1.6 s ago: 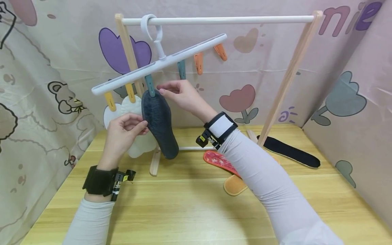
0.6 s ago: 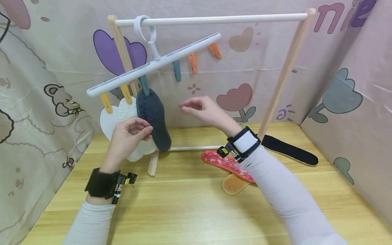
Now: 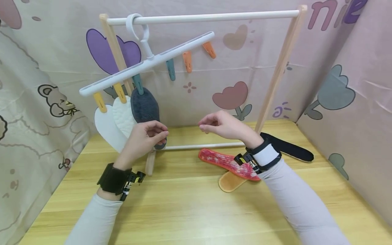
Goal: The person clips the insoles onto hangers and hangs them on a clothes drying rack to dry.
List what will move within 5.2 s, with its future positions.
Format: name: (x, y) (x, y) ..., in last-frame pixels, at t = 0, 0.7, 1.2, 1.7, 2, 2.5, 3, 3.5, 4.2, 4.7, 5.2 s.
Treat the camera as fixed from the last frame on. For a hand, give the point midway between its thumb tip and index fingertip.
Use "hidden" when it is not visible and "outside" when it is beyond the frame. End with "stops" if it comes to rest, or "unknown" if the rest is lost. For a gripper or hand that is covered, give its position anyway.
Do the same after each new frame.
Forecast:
red patterned insole: (228, 163) (228, 163) (228, 163) (236, 161) (236, 163) (236, 166) (234, 165) (226, 166) (223, 174) (223, 175) (221, 171)
left hand: (170, 134) (202, 140) (220, 146) (236, 151) (241, 155) (244, 161) (242, 161) (236, 162) (228, 163) (224, 164) (219, 164)
right hand: (202, 128) (230, 153) (239, 169) (242, 179) (242, 180) (242, 181) (242, 180) (243, 179) (244, 176) (242, 172) (238, 165)

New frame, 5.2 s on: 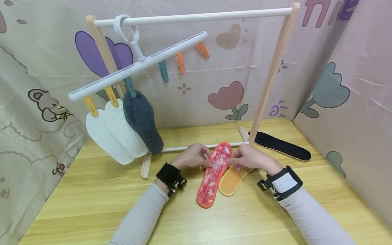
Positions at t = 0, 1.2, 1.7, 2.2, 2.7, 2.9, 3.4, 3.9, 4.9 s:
red patterned insole: (214, 175) (214, 165) (212, 162) (211, 161) (210, 160) (209, 159) (207, 157) (200, 150) (189, 141)
left hand: (215, 165) (209, 158) (207, 152) (205, 148) (203, 148) (202, 148) (200, 146) (195, 139) (182, 130)
right hand: (234, 166) (227, 149) (225, 146) (223, 143) (222, 143) (221, 142) (219, 141) (212, 135) (200, 125)

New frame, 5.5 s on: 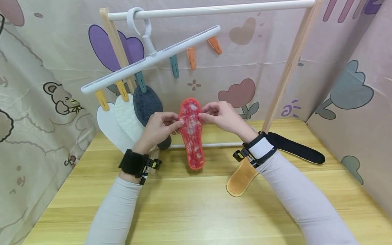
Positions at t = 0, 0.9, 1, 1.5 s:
right hand: (202, 115) (183, 75) (182, 71) (178, 62)

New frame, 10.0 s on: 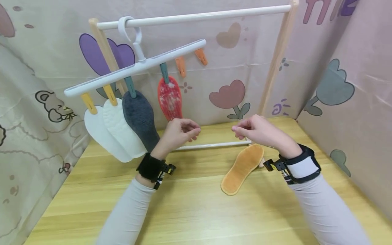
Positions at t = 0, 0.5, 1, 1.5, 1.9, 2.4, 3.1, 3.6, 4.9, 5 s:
left hand: (203, 131) (230, 145) (241, 156) (241, 159) (242, 162) (242, 163) (240, 165) (239, 164) (238, 161) (238, 160)
right hand: (237, 134) (253, 155) (258, 162) (260, 165) (261, 164) (261, 164) (259, 162) (260, 160) (253, 150) (253, 149)

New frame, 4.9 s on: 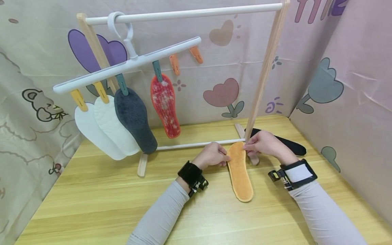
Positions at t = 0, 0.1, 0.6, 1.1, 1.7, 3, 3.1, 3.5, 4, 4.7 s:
orange insole: (239, 171) (239, 171) (238, 171) (238, 169) (236, 164) (228, 157) (226, 156) (220, 151) (214, 145) (206, 136)
left hand: (233, 160) (233, 160) (231, 157) (231, 157) (229, 153) (222, 145) (220, 143) (215, 137) (208, 131) (201, 125)
right hand: (248, 150) (248, 149) (247, 149) (246, 148) (246, 146) (240, 141) (238, 140) (233, 136) (227, 130) (220, 123)

